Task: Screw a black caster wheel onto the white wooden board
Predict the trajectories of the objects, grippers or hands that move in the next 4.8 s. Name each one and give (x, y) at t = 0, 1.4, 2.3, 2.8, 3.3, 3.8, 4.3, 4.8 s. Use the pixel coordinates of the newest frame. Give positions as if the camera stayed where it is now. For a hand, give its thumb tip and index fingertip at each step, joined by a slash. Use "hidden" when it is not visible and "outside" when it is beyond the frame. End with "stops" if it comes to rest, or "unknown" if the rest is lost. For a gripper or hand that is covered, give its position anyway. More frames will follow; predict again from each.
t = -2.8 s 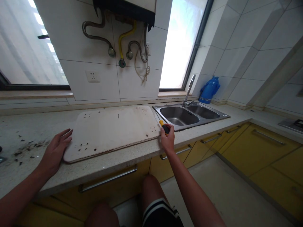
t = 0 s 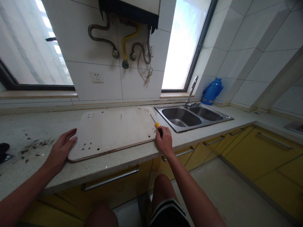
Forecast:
left hand: (78, 136)/(77, 130) (79, 136)/(78, 130) (77, 136)/(78, 129) (78, 136)/(78, 130) (78, 136)/(78, 130) (78, 137)/(78, 130) (78, 137)/(78, 131) (58, 134)/(54, 128)

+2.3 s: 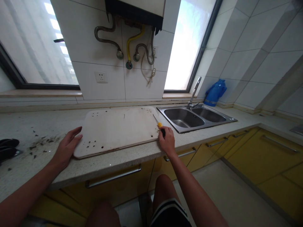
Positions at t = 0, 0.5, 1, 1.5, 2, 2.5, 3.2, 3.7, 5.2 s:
black caster wheel: (7, 153) (7, 153) (7, 153) (7, 153) (7, 153) (7, 153) (6, 148) (76, 113) (87, 110)
left hand: (83, 133)/(82, 128) (83, 134)/(82, 128) (83, 134)/(83, 128) (83, 134)/(83, 128) (83, 135)/(83, 129) (64, 131)/(61, 126) (27, 142)/(11, 143) (80, 111)/(73, 108) (95, 113)/(91, 110)

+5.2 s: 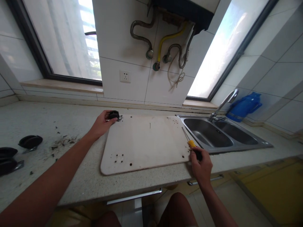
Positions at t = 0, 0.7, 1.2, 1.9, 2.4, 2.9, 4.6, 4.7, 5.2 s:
black caster wheel: (114, 116) (66, 119) (65, 121) (64, 124) (67, 127) (66, 128) hidden (70, 127) (104, 112)
left hand: (119, 119)/(114, 113) (68, 114)/(67, 115) unknown

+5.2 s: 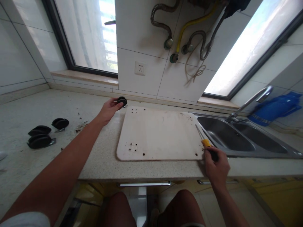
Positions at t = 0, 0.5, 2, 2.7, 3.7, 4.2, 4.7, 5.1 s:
black caster wheel: (122, 102) (131, 107) (131, 108) (132, 109) stops
left hand: (124, 103)/(120, 100) (134, 110)/(130, 105) (133, 111)/(131, 104) (134, 113)/(131, 103) (136, 115)/(132, 104) (93, 114)/(86, 113) unknown

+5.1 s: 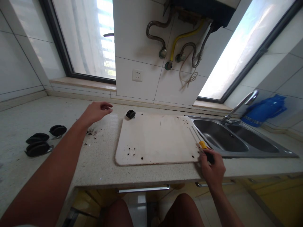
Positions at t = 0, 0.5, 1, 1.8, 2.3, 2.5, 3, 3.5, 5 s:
yellow and black screwdriver: (203, 146) (182, 118) (173, 95) (172, 97) (168, 98) (168, 98) (169, 94) (130, 91) (133, 90)
black caster wheel: (130, 114) (130, 114) (130, 114) hidden hidden hidden (132, 114) (137, 117) (133, 116)
small dark screw: hidden (135, 105) (135, 102) (138, 104) (136, 103) (136, 103) (142, 95) (123, 105) (126, 103)
left hand: (113, 111)/(111, 110) (134, 103)/(134, 103) (136, 103)/(134, 102) (138, 103)/(136, 103) (136, 103)/(134, 102) (135, 102)/(134, 102) (138, 119)/(139, 110) (139, 124)/(141, 115) (131, 119)/(133, 112)
right hand: (203, 153)/(203, 150) (189, 124)/(198, 119) (181, 89)/(187, 86) (181, 91)/(186, 90) (176, 93)/(182, 92) (175, 94)/(182, 93) (174, 91)/(183, 88) (125, 83)/(128, 78) (131, 78)/(133, 73)

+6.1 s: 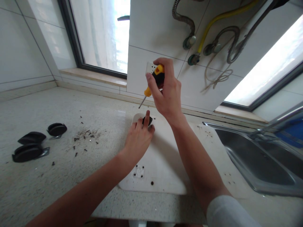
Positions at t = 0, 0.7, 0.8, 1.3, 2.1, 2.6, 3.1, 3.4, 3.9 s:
yellow and black screwdriver: (150, 90) (149, 91) (149, 91) (148, 91) (146, 92) (143, 95) stops
small dark screw: (139, 108) (139, 109) (139, 109) (138, 109) (136, 110) (137, 114) stops
left hand: (146, 131)/(150, 127) (155, 137)/(153, 125) (155, 136)/(153, 125) (157, 138)/(155, 130) (157, 137)/(152, 124) (157, 137)/(151, 124) (157, 137)/(153, 126) (155, 136)/(153, 121) (152, 132)/(152, 122)
right hand: (147, 73)/(151, 65) (145, 73)/(150, 67) (145, 73)/(150, 67) (144, 74)/(148, 67) (142, 76)/(145, 68) (136, 83)/(138, 74) stops

